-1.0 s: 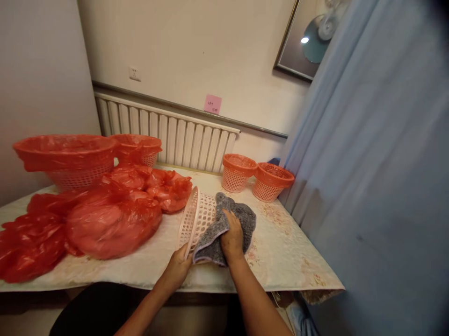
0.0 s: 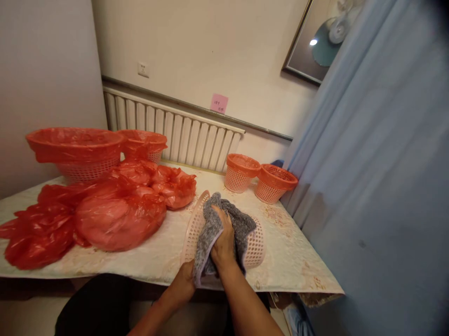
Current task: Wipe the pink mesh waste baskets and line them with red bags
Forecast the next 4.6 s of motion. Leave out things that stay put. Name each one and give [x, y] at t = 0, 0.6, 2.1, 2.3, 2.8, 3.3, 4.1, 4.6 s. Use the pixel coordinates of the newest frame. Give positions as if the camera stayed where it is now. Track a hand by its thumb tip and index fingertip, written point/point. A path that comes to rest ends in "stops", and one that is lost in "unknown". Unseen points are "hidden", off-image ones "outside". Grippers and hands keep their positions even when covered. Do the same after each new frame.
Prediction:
gray cleaning cloth: [221, 233] [237, 234] [231, 233] [248, 240] [249, 243] [249, 242] [250, 245] [236, 245]
right hand: [211, 223]/[210, 208] [236, 221]/[231, 209] [230, 223]/[225, 210] [253, 228]/[248, 214] [258, 232]/[255, 221] [257, 234]/[256, 222] [258, 239]/[258, 227] [225, 251]/[229, 236]

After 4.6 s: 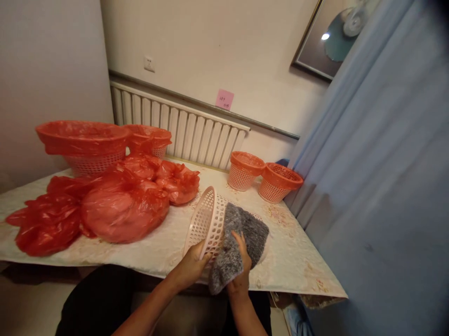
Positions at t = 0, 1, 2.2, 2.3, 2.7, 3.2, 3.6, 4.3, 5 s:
gray cleaning cloth: [239, 243] [249, 249] [246, 244] [246, 244] [252, 251] [230, 253] [227, 243] [241, 259] [222, 250]
right hand: [227, 249]/[232, 233] [265, 233]/[265, 224] [259, 222]/[255, 216] [261, 224]/[256, 217] [263, 248]/[267, 241] [210, 255]/[213, 239] [224, 220]/[223, 207] [260, 238]/[262, 234] [214, 230]/[210, 212]

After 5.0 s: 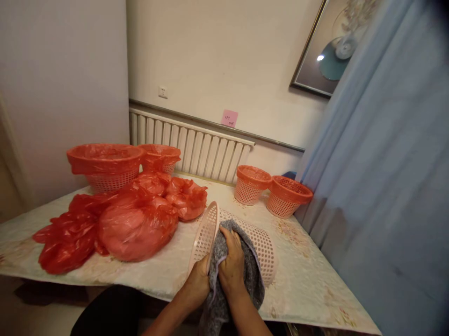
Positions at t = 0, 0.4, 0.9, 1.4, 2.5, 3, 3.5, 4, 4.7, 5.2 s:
gray cleaning cloth: [233, 271] [252, 274] [248, 286] [230, 270] [246, 270] [240, 267] [244, 276] [235, 277] [236, 270] [253, 292]
left hand: [222, 269]/[229, 255] [221, 270]/[227, 263] [220, 268]/[226, 260] [221, 280]/[227, 274] [220, 269]/[227, 253] [225, 289]/[232, 277] [225, 270]/[231, 258] [226, 275]/[233, 262] [228, 287]/[236, 270] [228, 301]/[237, 283]
right hand: [224, 249]/[220, 229] [264, 237]/[261, 225] [248, 271]/[250, 255] [227, 238]/[222, 221] [225, 258]/[220, 238] [231, 239]/[223, 224] [266, 236]/[263, 226] [239, 263]/[241, 245] [234, 247]/[225, 226] [273, 246]/[271, 238]

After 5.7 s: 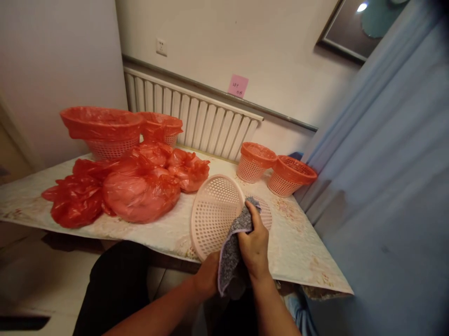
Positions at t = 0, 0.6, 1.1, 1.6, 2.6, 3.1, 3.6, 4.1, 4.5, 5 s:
pink mesh waste basket: [228, 217] [237, 233] [243, 232] [240, 223] [239, 221] [234, 219] [238, 220] [234, 222] [227, 220] [230, 221]
gray cleaning cloth: [236, 243] [279, 250] [318, 237] [354, 214] [233, 228] [246, 230] [247, 246] [262, 225] [239, 231] [244, 240]
left hand: [237, 267]/[246, 262] [206, 217]/[204, 210] [210, 225]/[209, 231] [214, 229]/[213, 235] [209, 231]/[211, 236] [212, 232]/[211, 237] [210, 234]/[207, 240] [206, 234]/[202, 235] [212, 229]/[206, 236] [208, 232]/[202, 239]
right hand: [243, 227]/[245, 202] [284, 256]/[276, 234] [339, 233]/[352, 226] [420, 193]/[408, 185] [222, 227]/[217, 221] [257, 217]/[252, 209] [273, 241]/[279, 235] [268, 219]/[265, 208] [250, 219]/[245, 212] [268, 235]/[273, 225]

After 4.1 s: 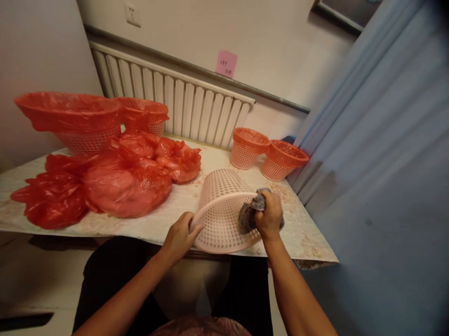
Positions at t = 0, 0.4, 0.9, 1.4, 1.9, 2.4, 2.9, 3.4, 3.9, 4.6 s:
gray cleaning cloth: [255, 211] [233, 219] [239, 226] [234, 234] [230, 236] [230, 236] [230, 235] [262, 208] [245, 229] [251, 243]
left hand: [199, 224]/[196, 225] [206, 219]/[200, 226] [202, 222]/[196, 230] [199, 224]/[192, 232] [197, 225]/[190, 233] [196, 225]/[189, 234] [196, 226]/[188, 235] [207, 230]/[203, 235] [209, 233]/[206, 240] [209, 233]/[206, 239]
right hand: [262, 204]/[258, 194] [244, 206]/[238, 199] [262, 220]/[267, 210] [255, 232]/[261, 226] [252, 235]/[256, 230] [252, 235]/[255, 230] [253, 232]/[256, 227] [269, 204]/[266, 194] [270, 213]/[268, 202] [277, 240]/[273, 239]

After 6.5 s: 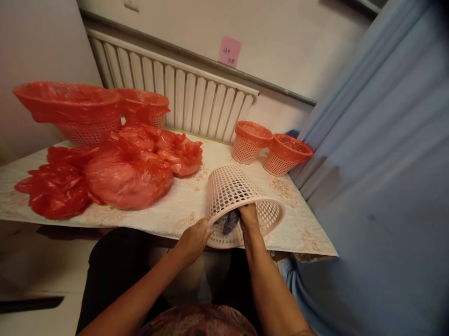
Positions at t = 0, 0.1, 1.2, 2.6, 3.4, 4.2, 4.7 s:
pink mesh waste basket: [241, 204] [237, 203] [236, 204] [228, 198] [230, 203] stops
gray cleaning cloth: [229, 219] [222, 215] [212, 215] [211, 219] [226, 213] stops
left hand: [211, 229]/[210, 231] [212, 229]/[213, 231] [209, 228]/[208, 231] [206, 231]/[206, 234] [206, 243]/[205, 235] [213, 223]/[210, 229] [209, 237]/[208, 232]
right hand: [233, 201]/[231, 194] [222, 206]/[221, 198] [204, 215]/[202, 210] [210, 223]/[206, 212] [232, 224]/[224, 214] [230, 223]/[222, 216] [231, 225]/[226, 214]

